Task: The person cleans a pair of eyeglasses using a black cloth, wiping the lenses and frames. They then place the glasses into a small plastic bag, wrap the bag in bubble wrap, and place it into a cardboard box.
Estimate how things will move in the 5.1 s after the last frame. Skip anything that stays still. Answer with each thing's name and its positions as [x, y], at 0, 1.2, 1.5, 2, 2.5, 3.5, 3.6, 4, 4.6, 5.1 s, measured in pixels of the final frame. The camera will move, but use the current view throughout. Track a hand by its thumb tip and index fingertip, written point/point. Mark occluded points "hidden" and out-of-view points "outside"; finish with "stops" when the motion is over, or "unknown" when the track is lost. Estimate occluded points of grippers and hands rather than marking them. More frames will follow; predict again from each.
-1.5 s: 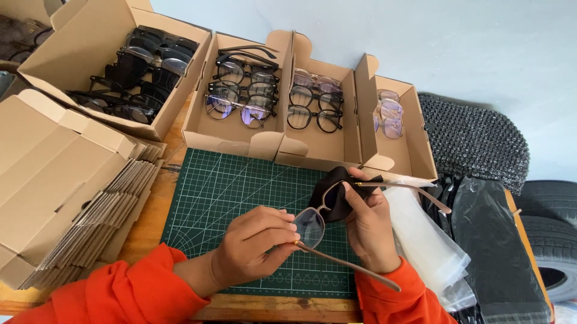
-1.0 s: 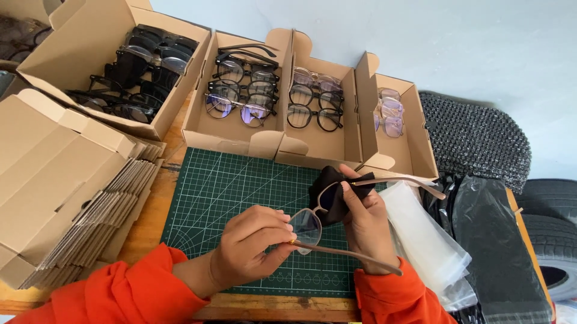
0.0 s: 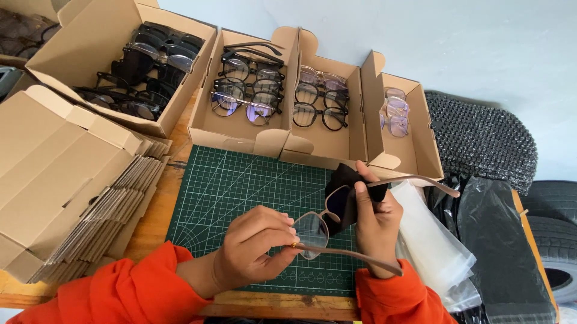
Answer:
pink-brown framed eyeglasses: [325, 214] [314, 201] [306, 187] [301, 184] [313, 192] [322, 203] [322, 202] [317, 222] [313, 173] [324, 177]
black cleaning cloth: [347, 194] [356, 190] [357, 202] [317, 229] [315, 234] stops
left hand: [300, 250]/[297, 242] [290, 238]/[284, 230] [285, 229]/[278, 220] [291, 222]/[283, 219] [312, 238]/[303, 234] [266, 192]/[277, 189] [263, 191]/[280, 188] [259, 208]/[280, 203] [263, 187]/[282, 183] [268, 191]/[281, 191]
right hand: [360, 185]/[360, 165] [366, 192]/[370, 181] [372, 200]/[372, 193] [304, 229]/[318, 203] [314, 245]/[312, 232] [368, 183]/[364, 195] [365, 181]/[359, 197] [364, 187]/[354, 198] [364, 189]/[364, 182] [386, 193]/[419, 192]

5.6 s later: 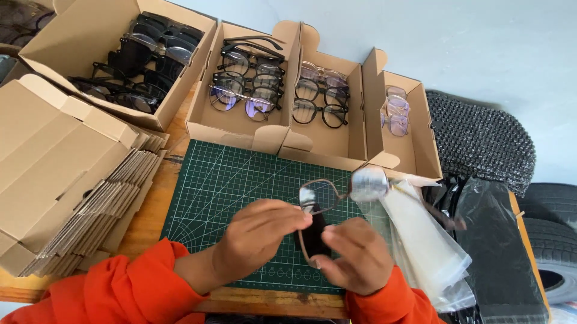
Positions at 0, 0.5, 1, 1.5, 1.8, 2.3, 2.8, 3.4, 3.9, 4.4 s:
pink-brown framed eyeglasses: [344, 193] [336, 181] [333, 166] [303, 194] [312, 189] [311, 188] [314, 197] [312, 200] [312, 226] [313, 211]
left hand: [297, 224]/[306, 222] [305, 232]/[314, 226] [308, 234]/[308, 234] [271, 190]/[248, 166] [262, 191]/[269, 187] [264, 203]/[274, 193] [287, 210]/[290, 198] [279, 185]/[285, 174] [290, 205]/[309, 199] [281, 202]/[309, 194]
right hand: [318, 258]/[328, 237] [305, 246]/[310, 240] [345, 242]/[343, 240] [368, 224]/[364, 221] [385, 222]/[382, 218] [385, 217]/[378, 212] [330, 208]/[326, 207] [322, 204]/[323, 207] [311, 219]/[312, 207] [323, 212]/[316, 199]

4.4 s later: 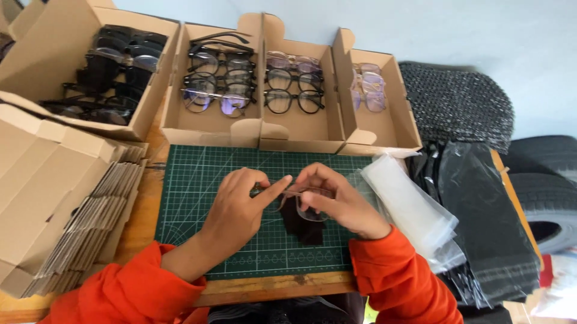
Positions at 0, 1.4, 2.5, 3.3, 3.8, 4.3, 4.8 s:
pink-brown framed eyeglasses: [293, 196] [489, 222] [529, 202] [364, 142] [356, 143] [350, 146] [350, 147]
small clear plastic bag: hidden [392, 206] [438, 209] [303, 201] [302, 207] stops
left hand: [262, 192]/[288, 180] [391, 216]/[414, 221] [454, 172]/[449, 187] [305, 163]/[305, 155] [318, 177]/[306, 164] [320, 177]/[307, 162] [317, 173]/[311, 158]
right hand: [301, 196]/[295, 184] [514, 241]/[513, 237] [552, 231]/[557, 226] [384, 128]/[392, 125] [381, 139]/[390, 131] [373, 140]/[386, 128] [362, 140]/[379, 122]

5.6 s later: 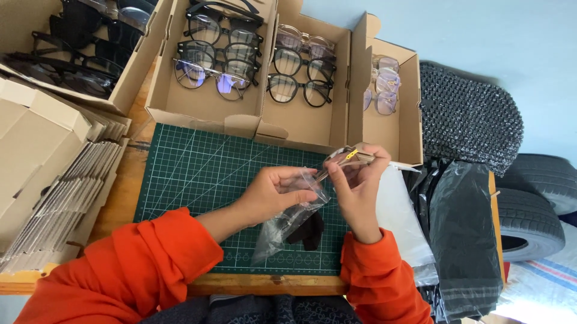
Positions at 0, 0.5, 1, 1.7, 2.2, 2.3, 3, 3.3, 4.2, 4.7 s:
pink-brown framed eyeglasses: [325, 176] [301, 189] [285, 214] [291, 218] [336, 220] [341, 223] [419, 223] [424, 223] [431, 212] [411, 210]
small clear plastic bag: [288, 214] [288, 208] [283, 219] [290, 221] [343, 208] [351, 212] [413, 226] [424, 222] [433, 212] [414, 209]
black bubble wrap sheet: hidden hidden hidden hidden hidden hidden [525, 132] [525, 132] outside [332, 153]
left hand: [317, 198]/[317, 170] [314, 190]/[312, 162] [306, 176]/[306, 160] [312, 173]/[320, 166] [350, 218]/[352, 192] [361, 222]/[362, 199] [464, 205]/[429, 192] [450, 146]/[450, 135] [510, 91]/[528, 80] [275, 196]/[287, 175]
right hand: [330, 163]/[361, 143] [323, 173]/[327, 159] [292, 202]/[302, 176] [308, 197]/[310, 183] [365, 192]/[397, 171] [377, 198]/[407, 171] [433, 225]/[450, 209] [407, 225]/[408, 224] [423, 224]/[411, 218] [396, 220]/[388, 214]

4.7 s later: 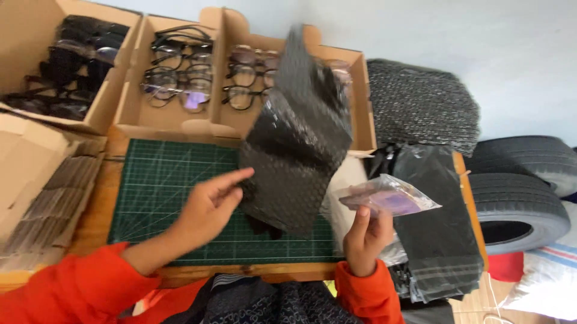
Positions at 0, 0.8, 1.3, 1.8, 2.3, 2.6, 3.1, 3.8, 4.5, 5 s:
pink-brown framed eyeglasses: [383, 198] [272, 199] [261, 217] [262, 220] hidden hidden hidden hidden hidden hidden
small clear plastic bag: [386, 197] [271, 199] [261, 218] [263, 220] [278, 209] [271, 203] [260, 200] hidden hidden hidden
black bubble wrap sheet: [296, 144] [305, 150] [301, 143] [286, 156] [275, 165] [260, 178] [254, 174] [249, 179] stops
left hand: [239, 193]/[253, 170] [226, 215]/[221, 217] [231, 222]/[241, 212] [238, 230]/[243, 214] [232, 218]/[233, 205] [230, 212]/[221, 217] [240, 239]/[251, 216] [235, 228]/[237, 203] [229, 204]/[217, 188] [239, 240]/[252, 193]
right hand: [367, 210]/[361, 204] [295, 197]/[284, 191] [280, 212]/[283, 199] [269, 246]/[275, 215] [299, 218]/[291, 203] [295, 214]/[295, 199] [273, 208]/[284, 189] [265, 219]/[256, 201] [270, 206]/[278, 191] [248, 231]/[248, 202]

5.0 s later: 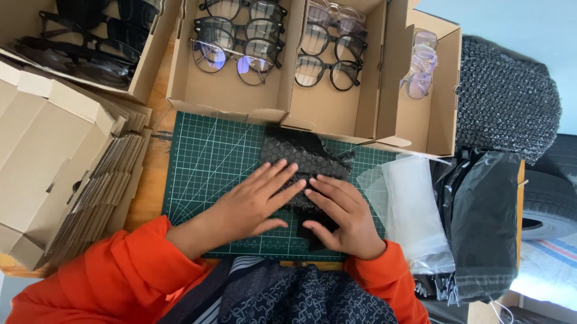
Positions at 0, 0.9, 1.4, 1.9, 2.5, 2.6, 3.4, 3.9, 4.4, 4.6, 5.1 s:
black cleaning cloth: [314, 230] [314, 230] [314, 230] [314, 230] [314, 230] [314, 230] [342, 211] [356, 184] stops
black bubble wrap sheet: [304, 171] [299, 187] [300, 187] [295, 188] [292, 193] [295, 192] [303, 191] [298, 202] [291, 206] [280, 197] [278, 198]
left hand: [286, 227]/[305, 183] [287, 197]/[292, 176] [282, 191]/[286, 182] [286, 217]/[286, 184] [288, 203]/[281, 166] [285, 197]/[279, 165] [279, 204]/[293, 183] [282, 217]/[295, 196] [280, 218]/[297, 187] [250, 192]/[247, 150] [73, 153]/[70, 140]
right hand: [302, 220]/[305, 192] [319, 205]/[323, 186] [326, 190]/[332, 174] [307, 213]/[313, 187] [319, 204]/[324, 187] [318, 203]/[322, 184] [368, 178]/[376, 169] [301, 212]/[303, 185] [294, 223]/[292, 204] stops

